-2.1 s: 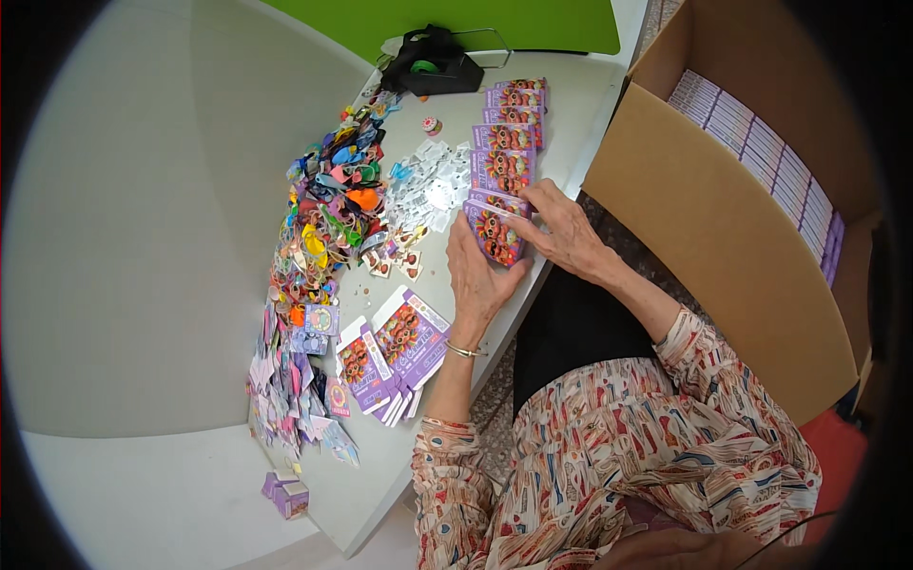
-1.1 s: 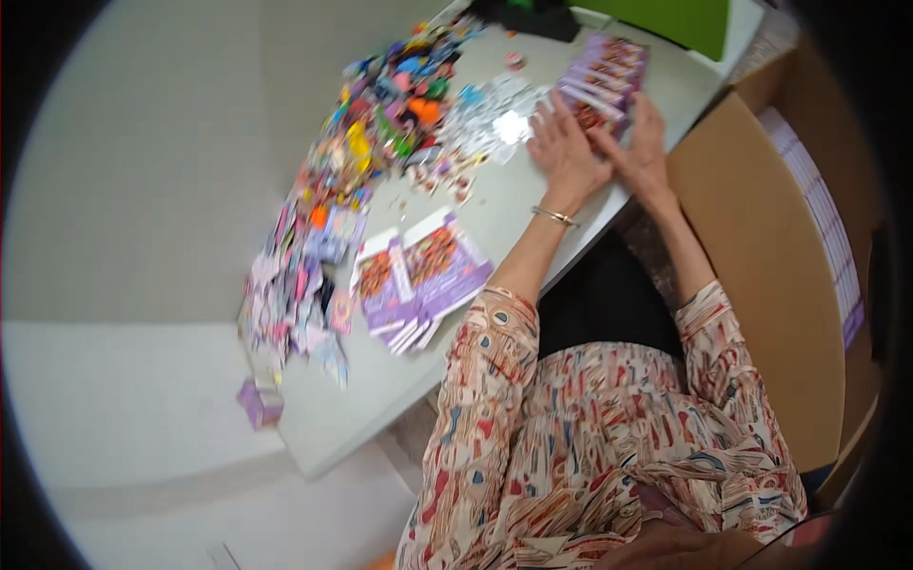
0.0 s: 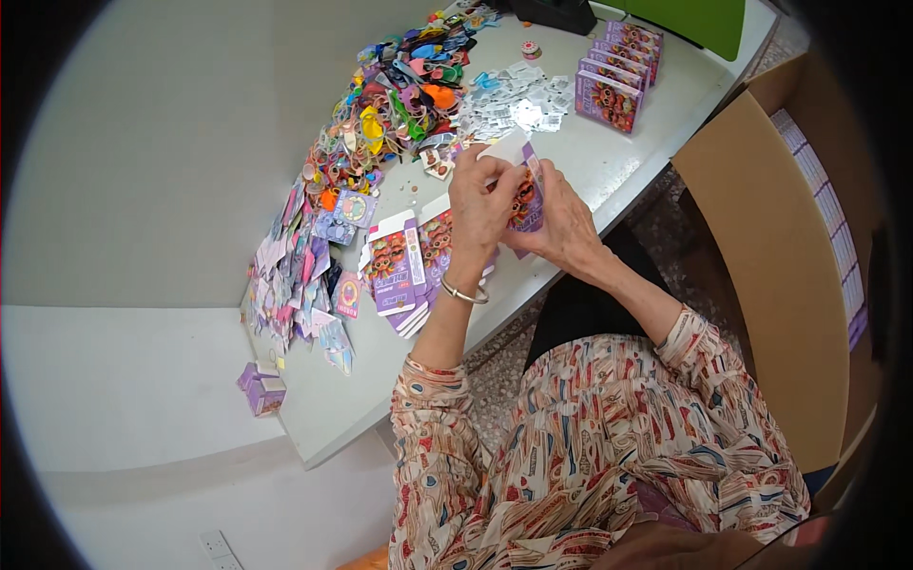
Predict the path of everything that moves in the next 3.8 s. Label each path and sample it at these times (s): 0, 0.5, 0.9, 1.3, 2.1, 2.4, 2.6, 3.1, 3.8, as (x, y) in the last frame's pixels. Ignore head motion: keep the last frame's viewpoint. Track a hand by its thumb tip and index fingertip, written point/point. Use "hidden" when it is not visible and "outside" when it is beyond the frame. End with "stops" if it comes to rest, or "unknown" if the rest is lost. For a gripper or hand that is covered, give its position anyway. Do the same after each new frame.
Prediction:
purple carton with white flaps: (519, 191) (549, 203) (561, 219) (568, 225) (570, 227) (580, 234) (560, 218) (553, 163) (540, 175)
small pastel card packet: (354, 208) (354, 208) (354, 208) (354, 208) (354, 208) (354, 208) (354, 208) (354, 208) (334, 199)
left hand: (519, 174)/(508, 174) (527, 208)/(497, 162) (529, 227)/(520, 182) (545, 241)/(540, 187) (526, 210)/(529, 194) (534, 223)/(537, 200) (513, 199)/(513, 183) (415, 168)/(412, 161) (333, 194)/(321, 192)
right hand: (500, 236)/(537, 169) (536, 232)/(546, 184) (553, 251)/(544, 204) (559, 259)/(550, 213) (561, 260)/(550, 214) (563, 260)/(557, 217) (563, 221)/(553, 178) (556, 201)/(570, 139) (557, 210)/(563, 151)

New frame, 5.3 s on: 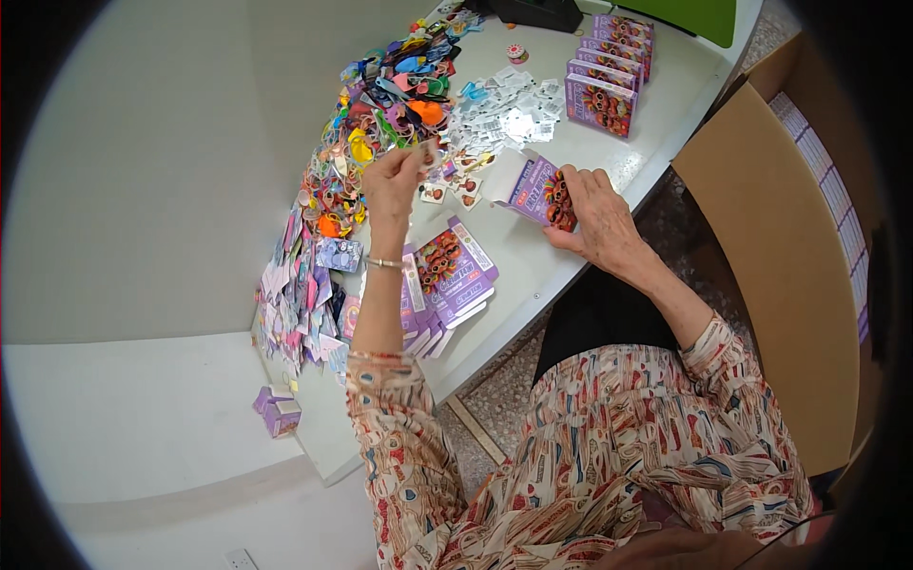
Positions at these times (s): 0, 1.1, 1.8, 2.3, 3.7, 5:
purple carton with white flaps: (542, 194) (540, 195) (537, 194) (540, 194) (534, 197) (558, 176)
left hand: (411, 162)/(413, 162) (483, 162)/(472, 151) (481, 126)/(476, 119) (464, 133)/(469, 133) (402, 159)/(401, 152) (507, 215)/(502, 196)
right hand: (552, 231)/(560, 171) (554, 234)/(563, 170) (553, 235)/(562, 172) (555, 233)/(565, 172) (549, 235)/(559, 173) (558, 212)/(572, 174)

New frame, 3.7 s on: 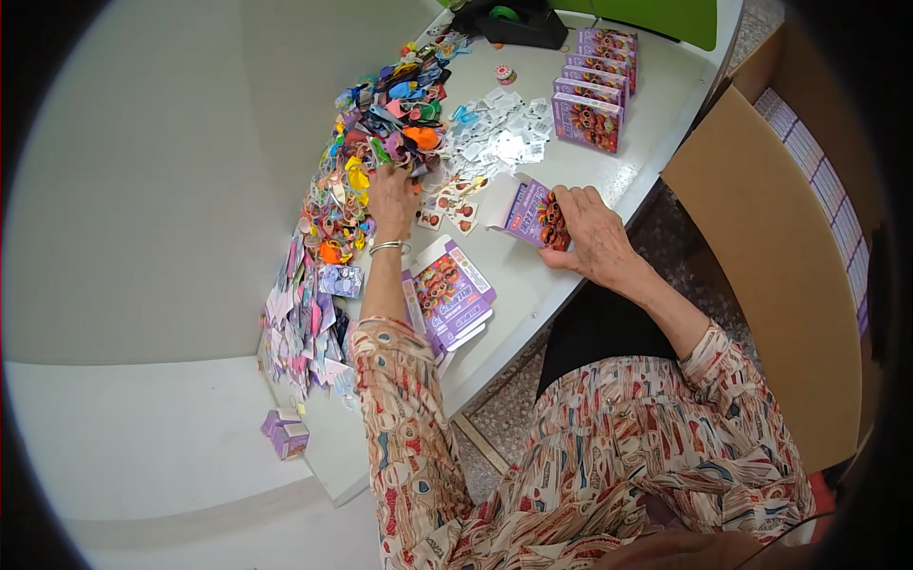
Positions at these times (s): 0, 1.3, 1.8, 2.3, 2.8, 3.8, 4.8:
purple carton with white flaps: (536, 214) (559, 193) (565, 192) (571, 190) (567, 206) (561, 215) (568, 219)
dark red foil packet: hidden (517, 210) (520, 211) (479, 198) (523, 198) hidden hidden
left hand: (410, 179)/(408, 172) (512, 231)/(506, 213) (511, 222)/(507, 207) (470, 195)/(468, 180) (506, 207)/(505, 196) (534, 212)/(535, 193) (556, 232)/(546, 201)
right hand: (552, 250)/(560, 190) (559, 228)/(573, 190) (564, 230)/(578, 181) (589, 224)/(592, 163) (581, 242)/(583, 178) (566, 252)/(576, 185) (567, 246)/(565, 177)

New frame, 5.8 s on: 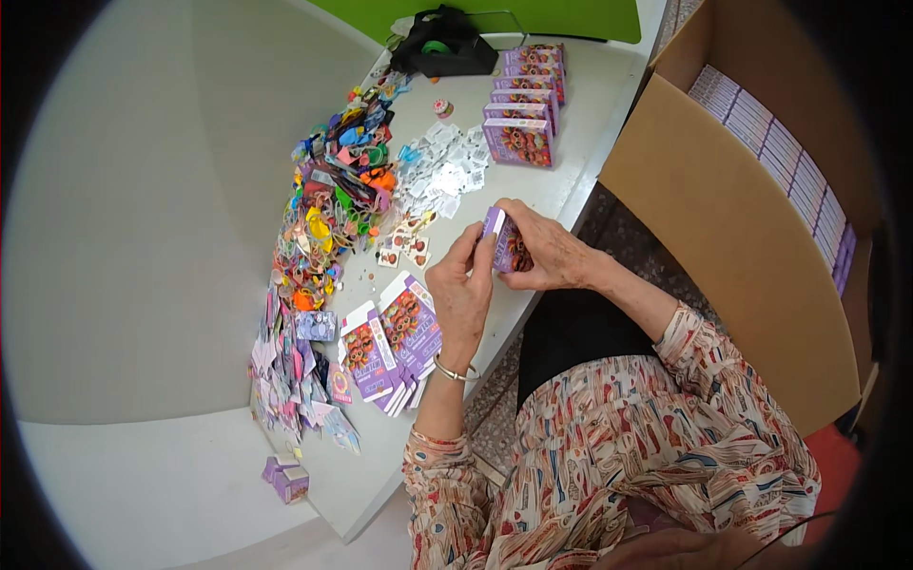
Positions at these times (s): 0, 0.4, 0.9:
left hand: (489, 240)/(480, 226) (482, 243)/(476, 222) (503, 264)/(488, 223)

